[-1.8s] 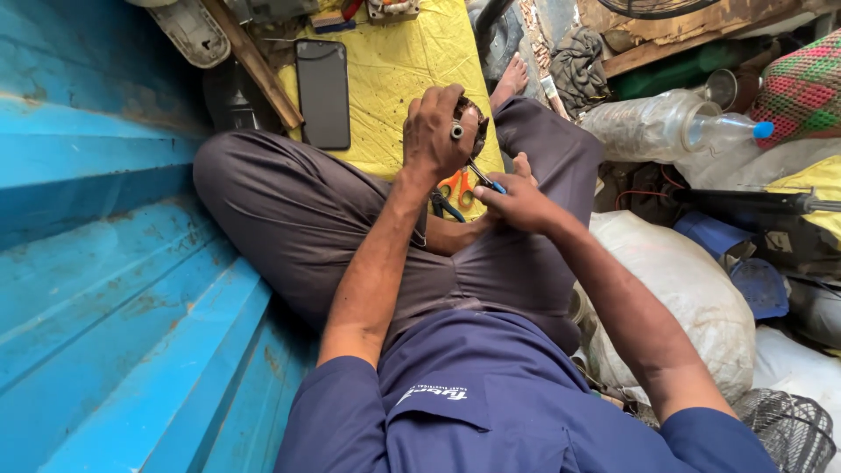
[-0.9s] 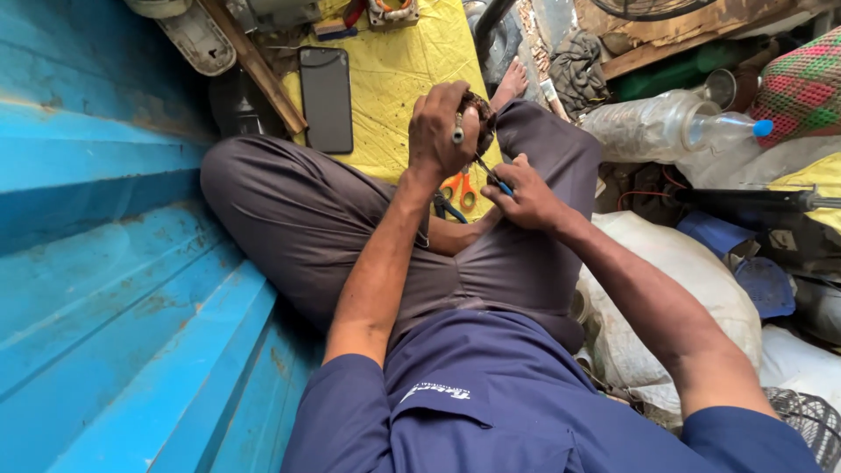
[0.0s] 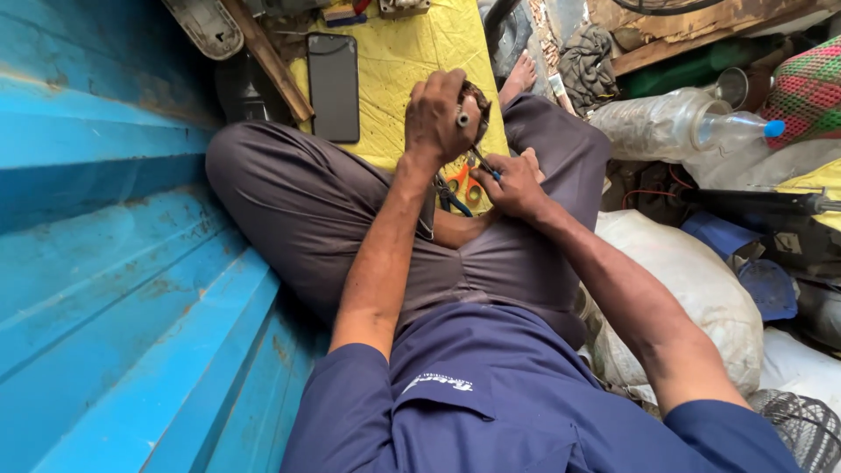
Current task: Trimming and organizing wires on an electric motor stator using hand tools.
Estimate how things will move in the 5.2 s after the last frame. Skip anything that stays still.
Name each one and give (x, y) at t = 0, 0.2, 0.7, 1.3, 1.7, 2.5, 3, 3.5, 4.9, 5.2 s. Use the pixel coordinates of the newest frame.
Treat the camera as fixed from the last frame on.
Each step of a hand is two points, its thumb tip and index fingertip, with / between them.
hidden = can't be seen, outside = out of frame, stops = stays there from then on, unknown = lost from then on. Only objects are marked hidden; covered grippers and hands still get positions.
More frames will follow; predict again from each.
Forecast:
blue-handled cutting pliers: (486, 167) (477, 162) (482, 163) (484, 164) (503, 159) (492, 159) (482, 166) (487, 166) (474, 174) (474, 170)
left hand: (468, 99)/(460, 80) (454, 94)/(446, 83) (467, 94)/(462, 67) (457, 89)/(450, 71) (452, 81)/(445, 65) (471, 91)/(462, 66) (480, 106)/(474, 76) (482, 108)/(483, 76) (472, 109)/(474, 78) (460, 98)/(456, 82)
right hand: (473, 173)/(485, 177) (467, 168)/(478, 171) (479, 177)/(477, 172) (473, 172)/(495, 168) (499, 168)/(505, 176) (486, 167)/(498, 152) (468, 178)/(478, 175) (472, 183)/(477, 178) (455, 188)/(461, 182) (464, 173)/(474, 173)

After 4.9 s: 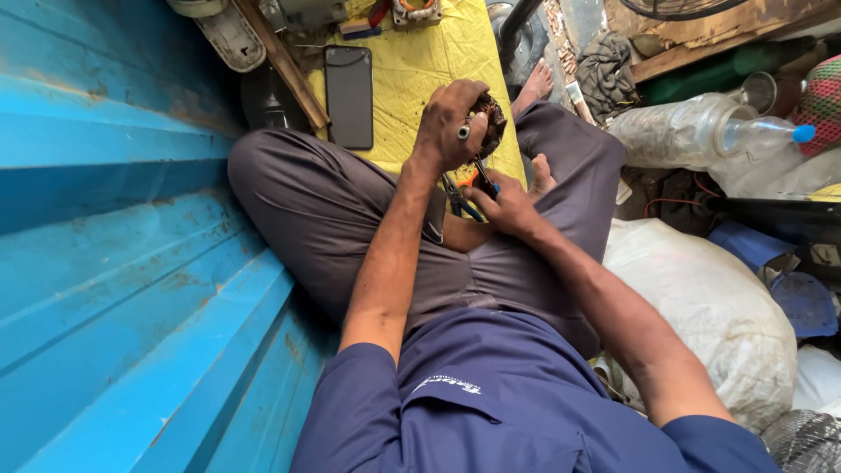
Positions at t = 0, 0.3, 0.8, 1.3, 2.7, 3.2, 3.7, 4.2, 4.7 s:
copper-wound motor stator with shaft: (484, 125) (473, 126) (484, 126) (476, 123) (461, 112) (465, 111) (469, 111) (481, 120) (475, 122)
blue-handled cutting pliers: (485, 181) (485, 177) (495, 167) (497, 172) (571, 178) (487, 178) (490, 176) (499, 171) (486, 182)
left hand: (480, 116)/(483, 87) (469, 106)/(466, 92) (488, 116)/(477, 99) (464, 93)/(474, 89) (453, 78)/(451, 80) (455, 80)/(448, 77) (464, 86)/(450, 82) (473, 92)/(472, 94) (465, 100)/(462, 86)
right hand: (466, 194)/(472, 189) (474, 180)/(484, 180) (486, 176)/(495, 183) (488, 175)/(500, 176) (565, 202)/(545, 181) (487, 204)/(471, 197) (491, 196)/(477, 194) (506, 179)/(493, 186) (478, 195)/(478, 187)

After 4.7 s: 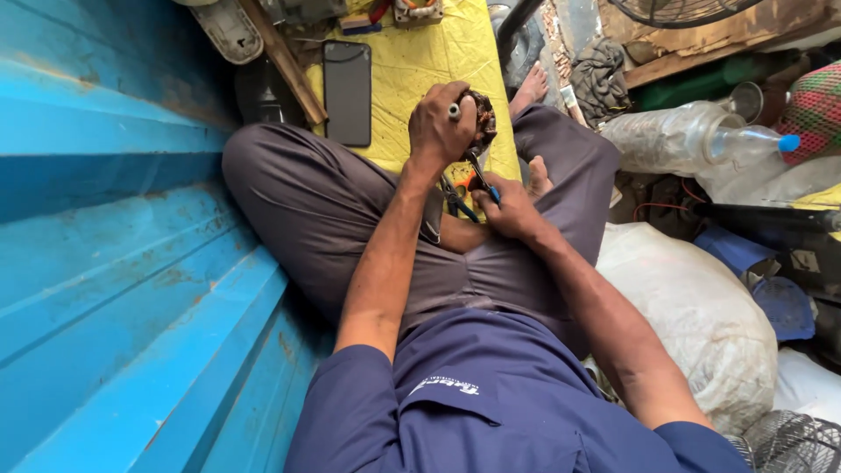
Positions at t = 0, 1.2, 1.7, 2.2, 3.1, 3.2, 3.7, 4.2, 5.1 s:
copper-wound motor stator with shaft: (476, 121) (462, 110) (474, 110) (478, 111) (478, 110) (482, 111) (475, 112) (476, 114) (482, 120)
blue-handled cutting pliers: (484, 181) (503, 172) (498, 166) (498, 164) (500, 162) (505, 164) (497, 168) (499, 170) (501, 163)
left hand: (467, 98)/(464, 84) (444, 76)/(449, 86) (463, 85)/(449, 79) (476, 91)/(455, 78) (478, 88)/(456, 75) (478, 88)/(461, 76) (467, 89)/(465, 88) (469, 89)/(458, 82) (474, 90)/(468, 88)
right hand: (475, 194)/(475, 186) (501, 193)/(495, 173) (496, 183)/(500, 191) (499, 186)/(497, 174) (494, 176)/(498, 179) (496, 180)/(505, 175) (488, 170)/(495, 174) (503, 181)/(504, 177) (500, 172)/(502, 164)

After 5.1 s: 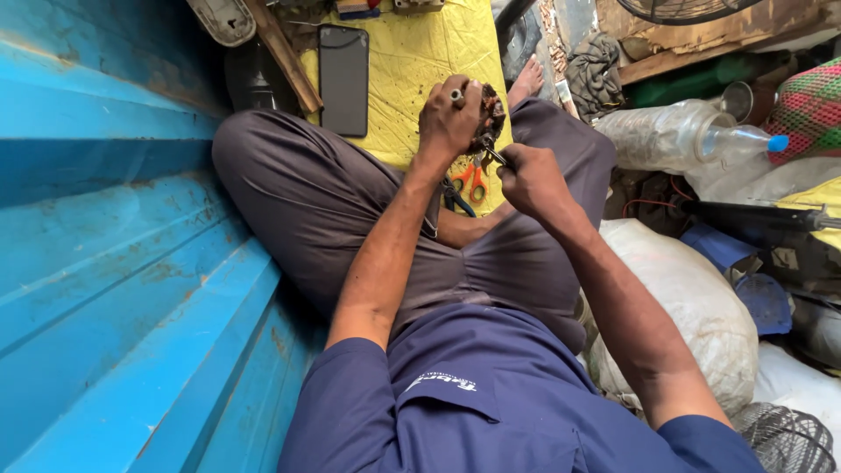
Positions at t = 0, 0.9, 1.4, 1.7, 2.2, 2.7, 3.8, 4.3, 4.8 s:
copper-wound motor stator with shaft: (481, 113) (466, 100) (467, 103) (467, 102) (471, 108) (477, 108) (483, 109) (481, 105) (493, 114)
blue-handled cutting pliers: (499, 158) (464, 166) (577, 158) (659, 138) (746, 163) (590, 171) (499, 173) (499, 163) (510, 167)
left hand: (474, 82)/(467, 80) (452, 63)/(456, 67) (455, 66)/(455, 66) (457, 66)/(454, 66) (463, 73)/(457, 69) (472, 76)/(458, 66) (486, 81)/(466, 70) (478, 89)/(475, 81) (494, 96)/(481, 76)
right hand: (498, 167)/(499, 159) (452, 179)/(462, 175) (568, 204)/(569, 180) (636, 201)/(640, 177) (686, 213)/(707, 201) (597, 231)/(574, 203) (501, 193)/(486, 192) (500, 174)/(484, 177) (506, 179)/(501, 178)

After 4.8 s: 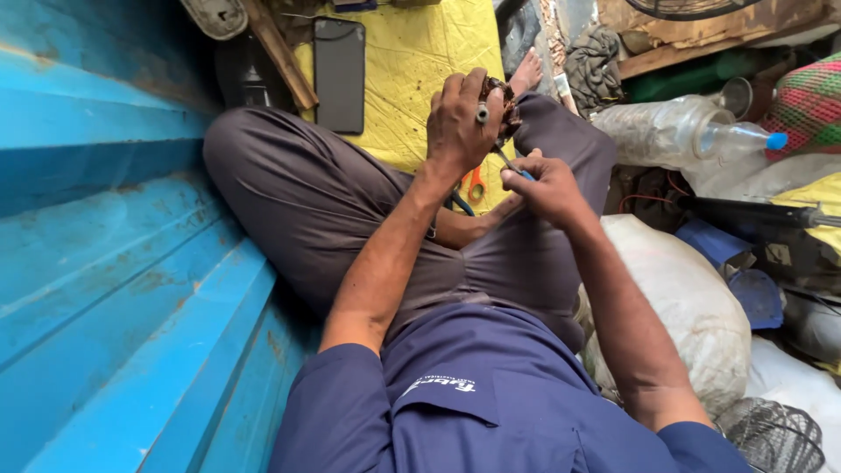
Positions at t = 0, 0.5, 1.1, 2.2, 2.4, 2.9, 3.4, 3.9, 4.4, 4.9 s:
copper-wound motor stator with shaft: (495, 112) (492, 117) (476, 110) (472, 100) (473, 102) (476, 104) (474, 97) (479, 103) (480, 97) (463, 95)
blue-handled cutting pliers: (511, 166) (499, 173) (486, 164) (482, 158) (489, 158) (487, 162) (488, 159) (488, 162) (491, 155) (514, 171)
left hand: (497, 93)/(483, 73) (485, 106)/(481, 72) (473, 89)/(462, 71) (462, 81)/(455, 58) (462, 79)/(458, 61) (473, 87)/(465, 59) (465, 74)/(456, 54) (477, 85)/(466, 57) (469, 77)/(460, 54) (450, 66)/(441, 50)
right hand: (507, 177)/(502, 176) (483, 186)/(495, 171) (480, 182)/(480, 174) (476, 179)/(468, 165) (482, 177)/(478, 165) (486, 177)/(480, 151) (489, 180)/(484, 163) (481, 175)/(486, 164) (476, 163)/(484, 162) (506, 186)/(508, 177)

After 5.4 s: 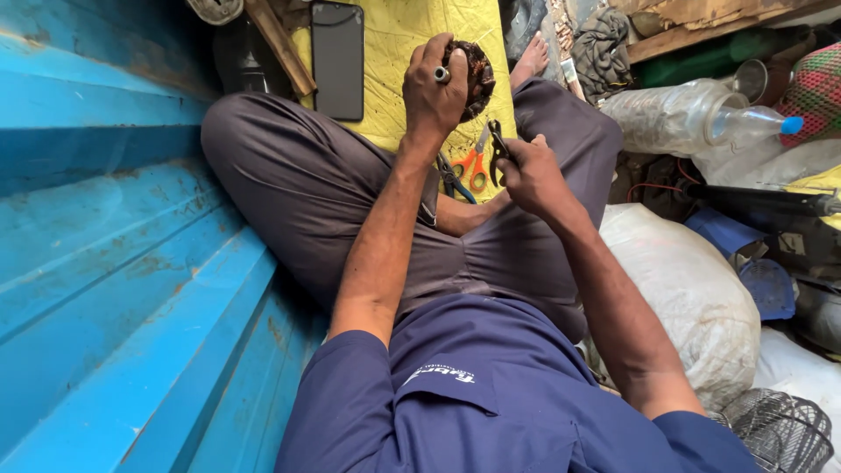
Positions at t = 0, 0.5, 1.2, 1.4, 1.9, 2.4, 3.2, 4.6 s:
copper-wound motor stator with shaft: (468, 81) (478, 86) (486, 95) (476, 96) (493, 94) (476, 94) (463, 79) (477, 87)
blue-handled cutting pliers: (498, 148) (489, 128) (494, 146) (484, 147) (488, 149) (490, 143) (510, 181) (502, 133)
left hand: (456, 50)/(447, 34) (467, 59)/(460, 43) (476, 73)/(472, 53) (467, 74)/(462, 64) (489, 77)/(484, 46) (468, 64)/(463, 49) (448, 47)/(445, 35) (466, 54)/(465, 46)
right hand: (501, 160)/(498, 156) (503, 153)/(504, 148) (474, 160)/(497, 159) (468, 154)/(479, 155) (466, 170)/(486, 157) (476, 146)/(497, 148) (506, 194)/(503, 182) (506, 137)/(509, 127)

